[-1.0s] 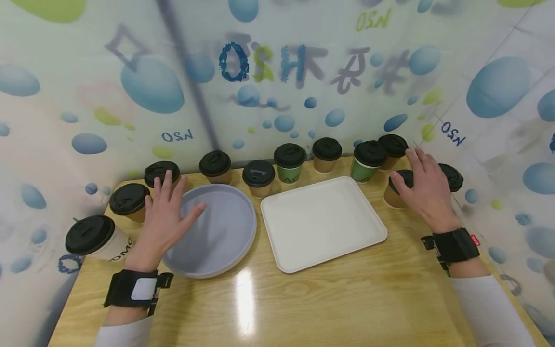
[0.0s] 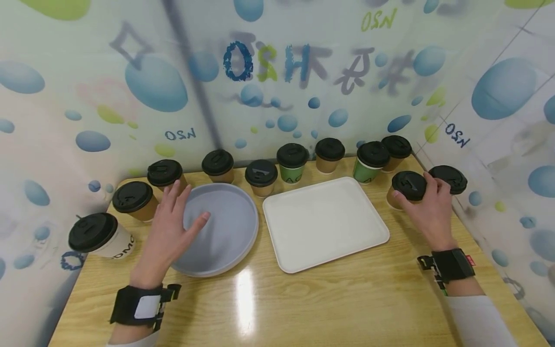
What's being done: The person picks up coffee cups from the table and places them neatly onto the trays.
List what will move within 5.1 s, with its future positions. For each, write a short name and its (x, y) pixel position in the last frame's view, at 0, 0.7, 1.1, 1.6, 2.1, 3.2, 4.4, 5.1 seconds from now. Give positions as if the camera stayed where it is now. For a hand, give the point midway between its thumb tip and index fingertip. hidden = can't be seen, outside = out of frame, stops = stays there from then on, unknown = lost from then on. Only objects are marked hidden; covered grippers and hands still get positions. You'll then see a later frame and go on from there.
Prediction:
brown paper cup with white-marked black lid: (406, 190) (404, 189) (407, 188) (405, 183) (382, 180) (347, 182) (356, 186) (356, 186)
left hand: (194, 201) (192, 204) (192, 204) (197, 206) (201, 209) (219, 217) (278, 269) (281, 276)
right hand: (408, 183) (405, 185) (410, 185) (408, 179) (384, 178) (347, 180) (395, 182) (446, 177)

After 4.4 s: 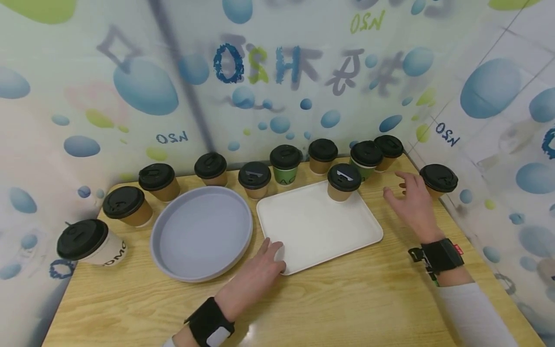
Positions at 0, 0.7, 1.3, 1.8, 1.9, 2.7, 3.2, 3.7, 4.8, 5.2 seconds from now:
brown paper cup with black lid: (436, 181) (432, 183) (433, 182) (431, 181) (431, 181) (430, 178) (422, 168) (397, 162) (314, 189) (311, 194)
right hand: (388, 182) (437, 176) (435, 174) (432, 177) (430, 178) (430, 173) (424, 164) (399, 159) (312, 187) (308, 193)

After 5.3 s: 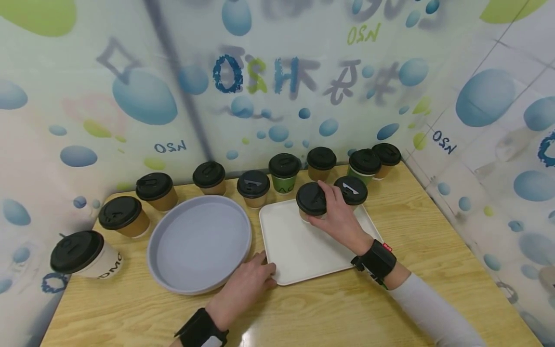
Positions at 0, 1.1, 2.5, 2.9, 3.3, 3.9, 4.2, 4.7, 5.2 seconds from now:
green paper cup with black lid: (363, 166) (363, 166) (363, 166) (364, 166) (363, 166) (369, 166) (384, 168) (402, 172) (378, 174)
right hand: (309, 200) (308, 206) (381, 159) (372, 167) (362, 170) (366, 170) (381, 170) (399, 174) (374, 179)

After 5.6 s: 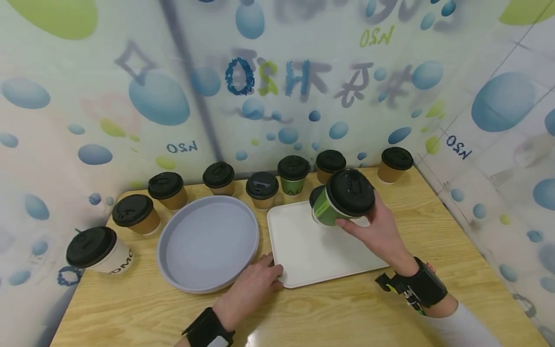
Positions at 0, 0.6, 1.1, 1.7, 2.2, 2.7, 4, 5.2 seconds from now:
green paper cup with black lid: (343, 199) (297, 214) (285, 215) stops
right hand: (342, 203) (297, 218) (282, 219) (282, 217) (284, 216) (305, 231) (409, 154) (397, 163)

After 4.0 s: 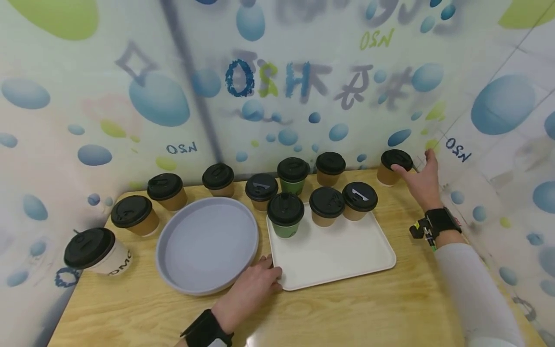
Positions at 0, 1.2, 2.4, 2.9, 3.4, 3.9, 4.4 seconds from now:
brown paper cup with black lid: (394, 167) (396, 168) (415, 189) (407, 203) (391, 217) (382, 229) (376, 234)
right hand: (409, 156) (396, 165) (413, 188) (401, 203) (392, 217) (382, 230) (374, 233)

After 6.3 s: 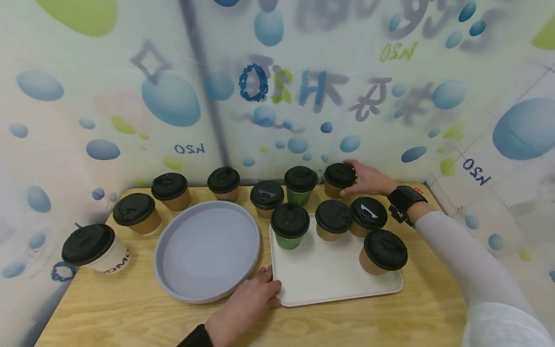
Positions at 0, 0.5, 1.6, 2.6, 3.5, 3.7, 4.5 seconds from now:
brown paper cup with black lid: (338, 179) (346, 177) (398, 189) (335, 263) (339, 259) (340, 258) (345, 256)
right hand: (339, 177) (346, 174) (399, 186) (335, 261) (339, 256) (342, 258) (365, 260)

